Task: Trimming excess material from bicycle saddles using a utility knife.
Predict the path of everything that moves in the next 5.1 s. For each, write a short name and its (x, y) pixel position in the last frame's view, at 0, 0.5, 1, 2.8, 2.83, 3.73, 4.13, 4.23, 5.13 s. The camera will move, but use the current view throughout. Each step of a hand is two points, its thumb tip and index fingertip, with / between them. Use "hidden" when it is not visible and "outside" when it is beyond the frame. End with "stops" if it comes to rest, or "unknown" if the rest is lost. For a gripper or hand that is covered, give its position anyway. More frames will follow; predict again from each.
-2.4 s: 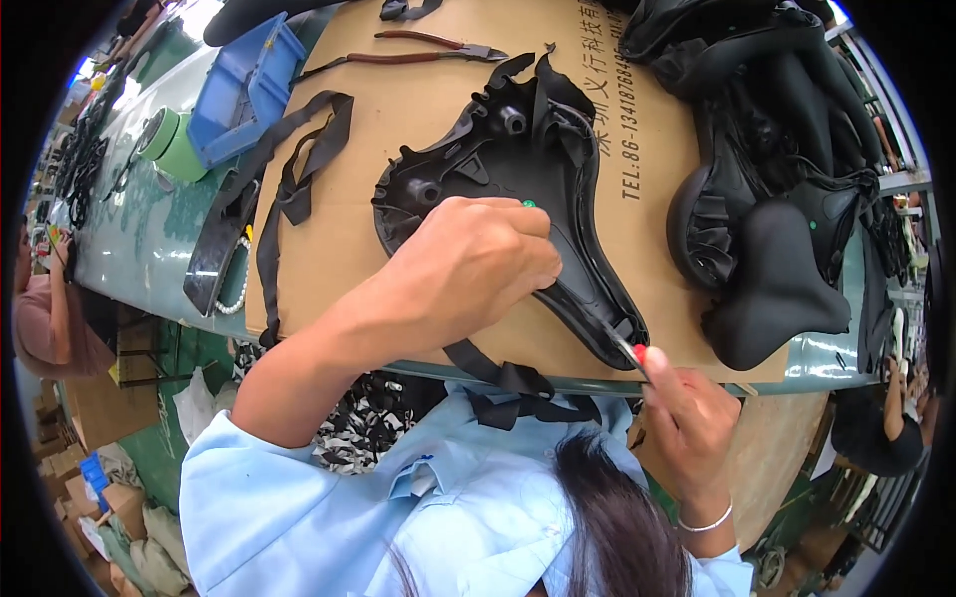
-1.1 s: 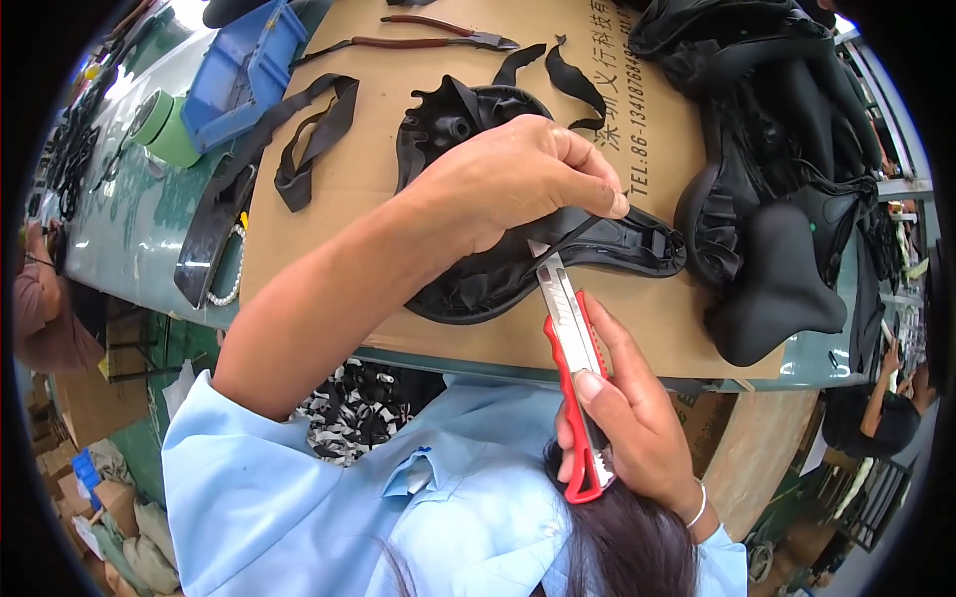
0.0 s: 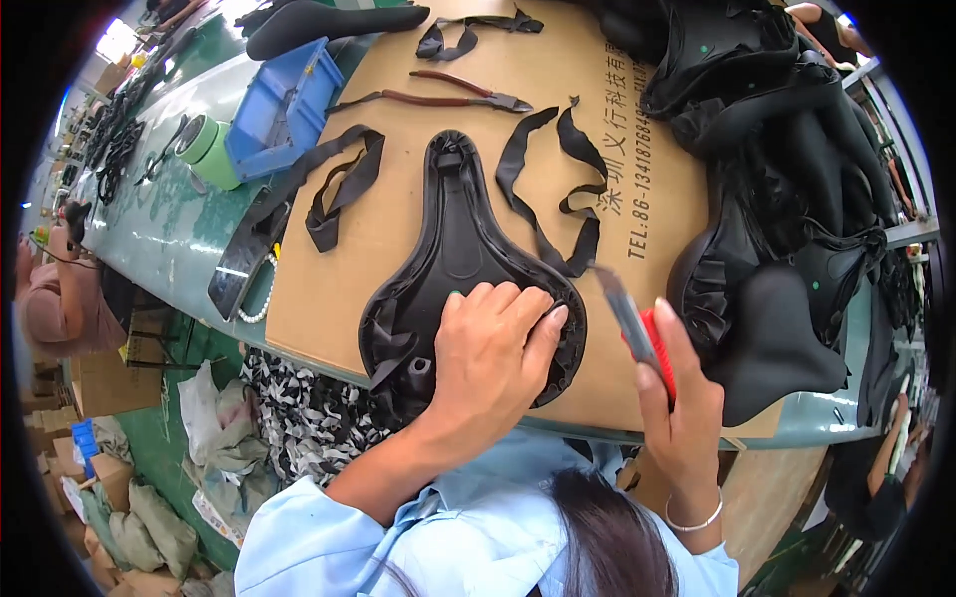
red utility knife: (645, 343) (615, 379) (600, 405) (613, 340) (614, 351) (609, 306) (628, 364) (631, 365) (621, 415)
black bicycle saddle: (466, 284) (467, 287) (473, 288) (473, 253) (474, 256) (494, 374) (514, 383) (512, 382) (530, 377)
long black trim strip: hidden (550, 320) (528, 331) (566, 221) (565, 224) (474, 211) (352, 133) (354, 142) (444, 233)
left hand: (563, 318)/(535, 314) (531, 330)/(510, 351) (476, 288)/(492, 315) (541, 205)/(523, 203) (544, 197)/(524, 196) (481, 96)/(456, 150) (205, 60)/(207, 125) (227, 51)/(216, 124) (362, 159)/(340, 227)
right hand: (648, 359)/(662, 297) (643, 419)/(616, 357) (607, 442)/(617, 375) (613, 363)/(610, 297) (610, 374)/(612, 307) (641, 333)/(599, 276) (652, 420)/(643, 336) (655, 414)/(646, 332) (618, 459)/(640, 390)

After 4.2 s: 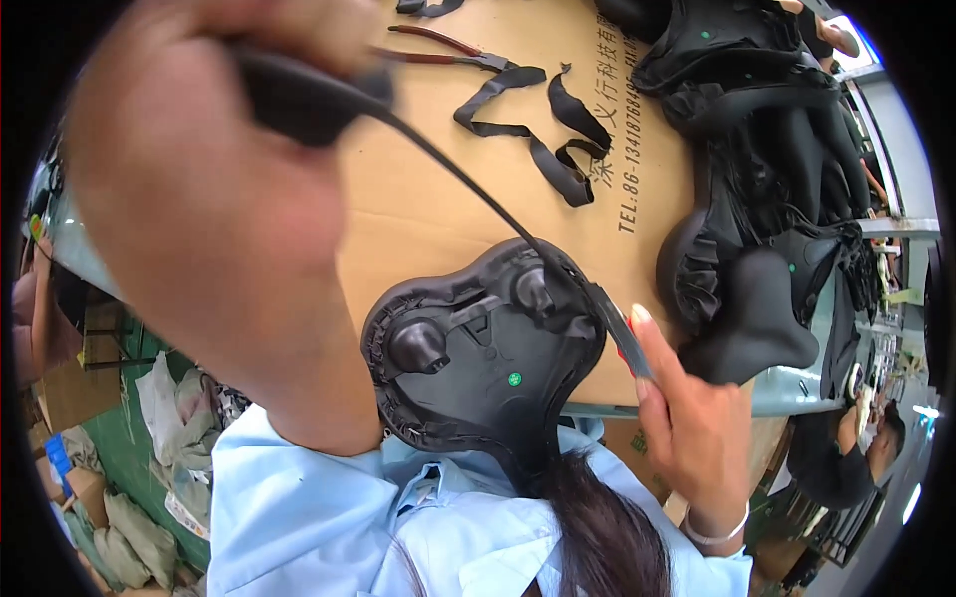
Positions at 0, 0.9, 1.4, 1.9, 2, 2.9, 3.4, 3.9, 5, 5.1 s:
red utility knife: (627, 343) (614, 392) (662, 239) (687, 299) (655, 306) (650, 288) (666, 307) (628, 304) (643, 352) (618, 356)
black bicycle saddle: (490, 358) (508, 353) (505, 325) outside outside outside hidden hidden hidden hidden
black bicycle saddle: hidden hidden outside outside outside (501, 144) (513, 221) (517, 226) (520, 208) (520, 209)
long black trim strip: (336, 97) (435, 203) (357, 244) (469, 225) (502, 221) (515, 370) stops
left hand: outside/(181, 61) (358, 112)/(322, 195) (380, 283)/(378, 189) outside/(522, 2) (560, 92)/(606, 86) (574, 263)/(544, 244) (603, 258)/(577, 254) (583, 267)/(562, 268) (552, 290)/(549, 280) (555, 280)/(549, 273)
right hand: (650, 391)/(644, 311) (611, 436)/(634, 367) (591, 299)/(651, 233) (651, 307)/(678, 278) (625, 319)/(643, 294) (616, 305)/(628, 282) (649, 326)/(666, 294) (640, 335)/(644, 275) (629, 385)/(658, 334) (633, 390)/(631, 343)

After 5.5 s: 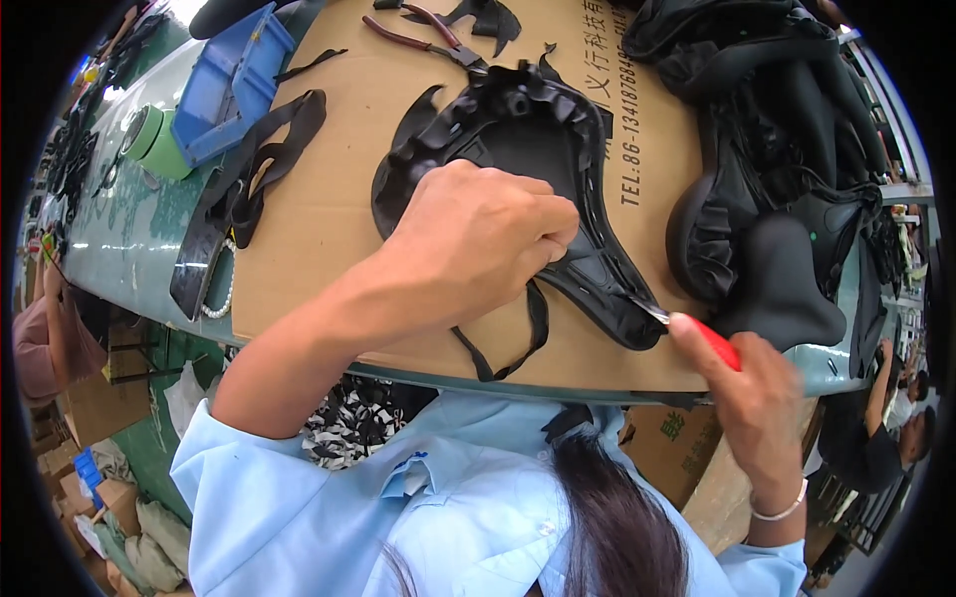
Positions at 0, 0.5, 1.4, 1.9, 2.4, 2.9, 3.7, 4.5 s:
red utility knife: (705, 340) (626, 349) (551, 169) (525, 154) (614, 323) (600, 367) (609, 250) (603, 242)
black bicycle saddle: (515, 187) (475, 253) (482, 258) (453, 258) (447, 260) (438, 264) (455, 174) (454, 194)
black trim strip: (590, 269) (582, 217) (520, 96) stops
long black trim strip: hidden hidden hidden hidden (550, 294) (495, 303) (553, 125) (559, 164)
left hand: (549, 254)/(539, 249) (580, 235)/(553, 219) (412, 246)/(388, 255) (482, 255)/(473, 262) (533, 310)/(522, 308) (442, 287)/(454, 301) (559, 98)/(524, 117) (571, 150)/(534, 146)
right hand: (720, 372)/(679, 317) (642, 358)/(632, 286) (548, 215)/(554, 167) (522, 204)/(523, 155) (651, 371)/(637, 294) (634, 420)/(610, 347) (611, 291)/(623, 212) (606, 263)/(606, 196)

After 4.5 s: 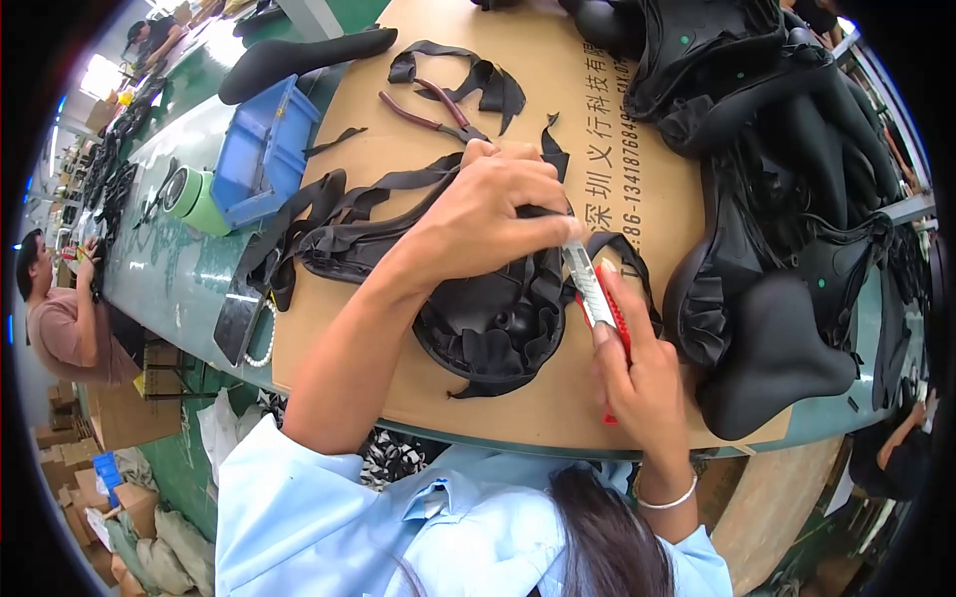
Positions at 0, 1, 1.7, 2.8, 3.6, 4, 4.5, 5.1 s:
red utility knife: (600, 313) (580, 382) (588, 280) (625, 381) (686, 396) (764, 269) (636, 380) (650, 389)
black bicycle saddle: (463, 276) (460, 250) (418, 354) (509, 411) (523, 415) (487, 282) outside outside
black bicycle saddle: hidden hidden hidden hidden hidden outside outside (472, 27)
long black trim strip: (556, 246) (531, 204) (423, 232) (497, 267) (399, 305) (368, 301) (330, 296) (330, 296)
left hand: (566, 233)/(533, 229) (520, 172)/(502, 173) (459, 162)/(443, 219) (533, 292)/(501, 256) (360, 290)/(335, 264) (398, 233)/(439, 228) outside (341, 37)/(371, 35)
right hand: (603, 333)/(603, 270) (583, 399)/(596, 331) (607, 296)/(564, 242) (654, 421)/(636, 350) (622, 435)/(682, 354) (693, 299)/(759, 226) (602, 389)/(617, 371) (610, 398)/(634, 364)

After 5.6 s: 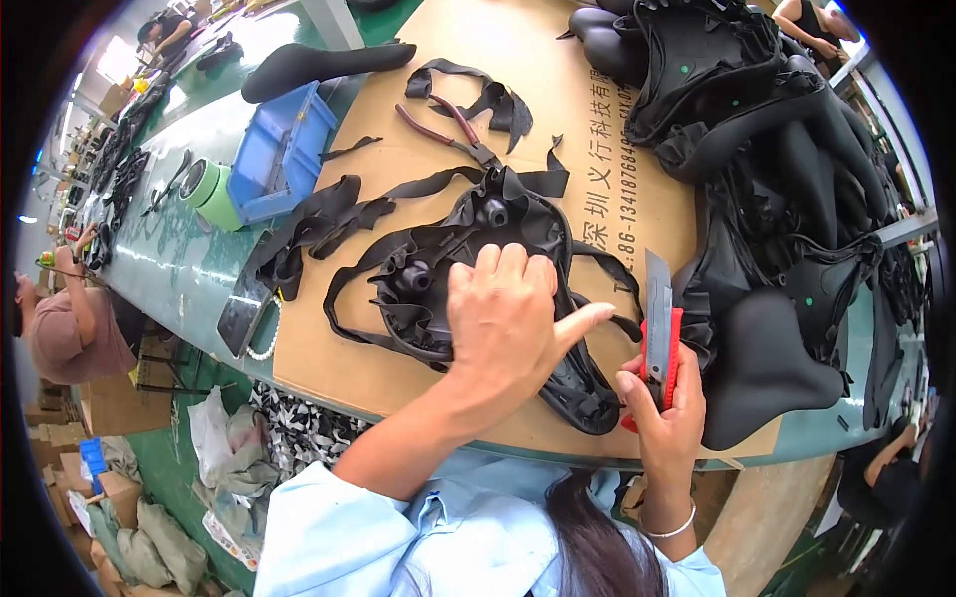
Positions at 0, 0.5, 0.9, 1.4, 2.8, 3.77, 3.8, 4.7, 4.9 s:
red utility knife: (657, 343) (583, 313) (585, 345) (606, 451) (673, 412) (574, 427) (573, 425) (571, 335) (563, 235)
black bicycle saddle: (493, 291) (480, 289) (482, 291) (477, 309) (479, 303) (489, 317) (488, 318) (462, 319) (467, 331)
black trim strip: hidden hidden (550, 321) (517, 338) (552, 365) (555, 320) (554, 320) (520, 229) (520, 229)
left hand: (582, 303)/(533, 296) (537, 313)/(520, 317) (544, 336)/(524, 336) (484, 275)/(477, 278) (506, 352)/(499, 345) (551, 315)/(546, 312) (551, 314)/(546, 311) (456, 214)/(456, 194) (380, 324)/(364, 320)
right hand: (623, 376)/(647, 341) (606, 357)/(602, 295) (612, 372)/(596, 313) (616, 490)/(628, 435) (694, 444)/(657, 398) (578, 427)/(585, 370) (578, 427)/(585, 368) (551, 345)/(558, 313) (555, 271)/(564, 240)

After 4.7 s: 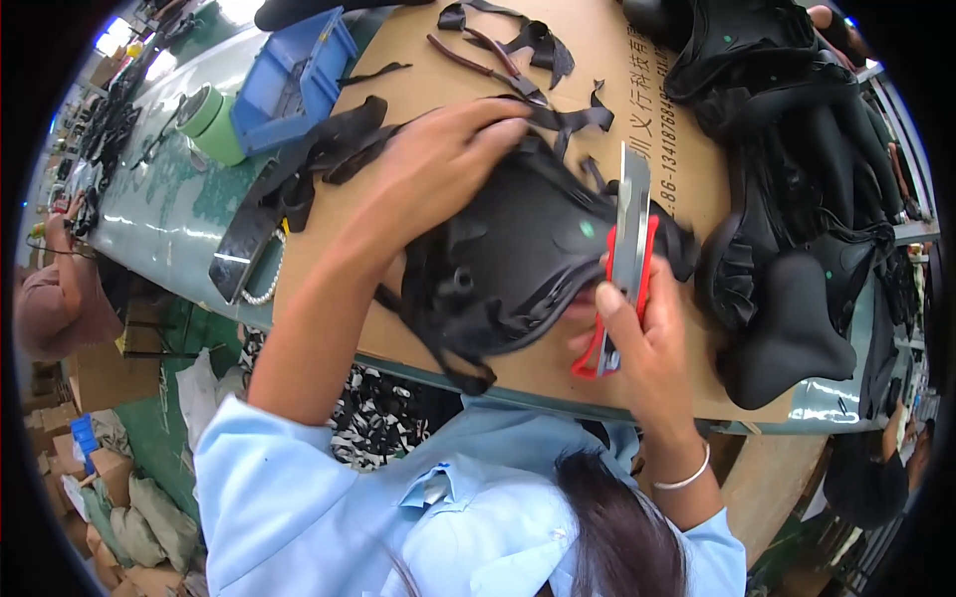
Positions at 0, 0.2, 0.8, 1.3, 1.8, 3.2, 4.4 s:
red utility knife: (624, 276) (619, 170) (636, 297) (632, 322) (627, 278) (672, 274) (635, 409)
black bicycle saddle: (515, 246) (504, 267) (489, 265) (474, 247) (478, 249) (509, 234) hidden
long black trim strip: hidden hidden (598, 283) (580, 249) (591, 168) (506, 152) hidden
left hand: (504, 135)/(497, 118) (408, 254)/(387, 249) (588, 293)/(572, 303) (563, 248)/(567, 235) (604, 129)/(586, 151) (439, 101)/(478, 114) unknown
right hand: (607, 284)/(608, 252) (612, 205)/(616, 176) (677, 339)/(656, 276) (657, 362)/(654, 297) (630, 312)/(639, 234) (686, 310)/(677, 243) (625, 461)/(664, 400)

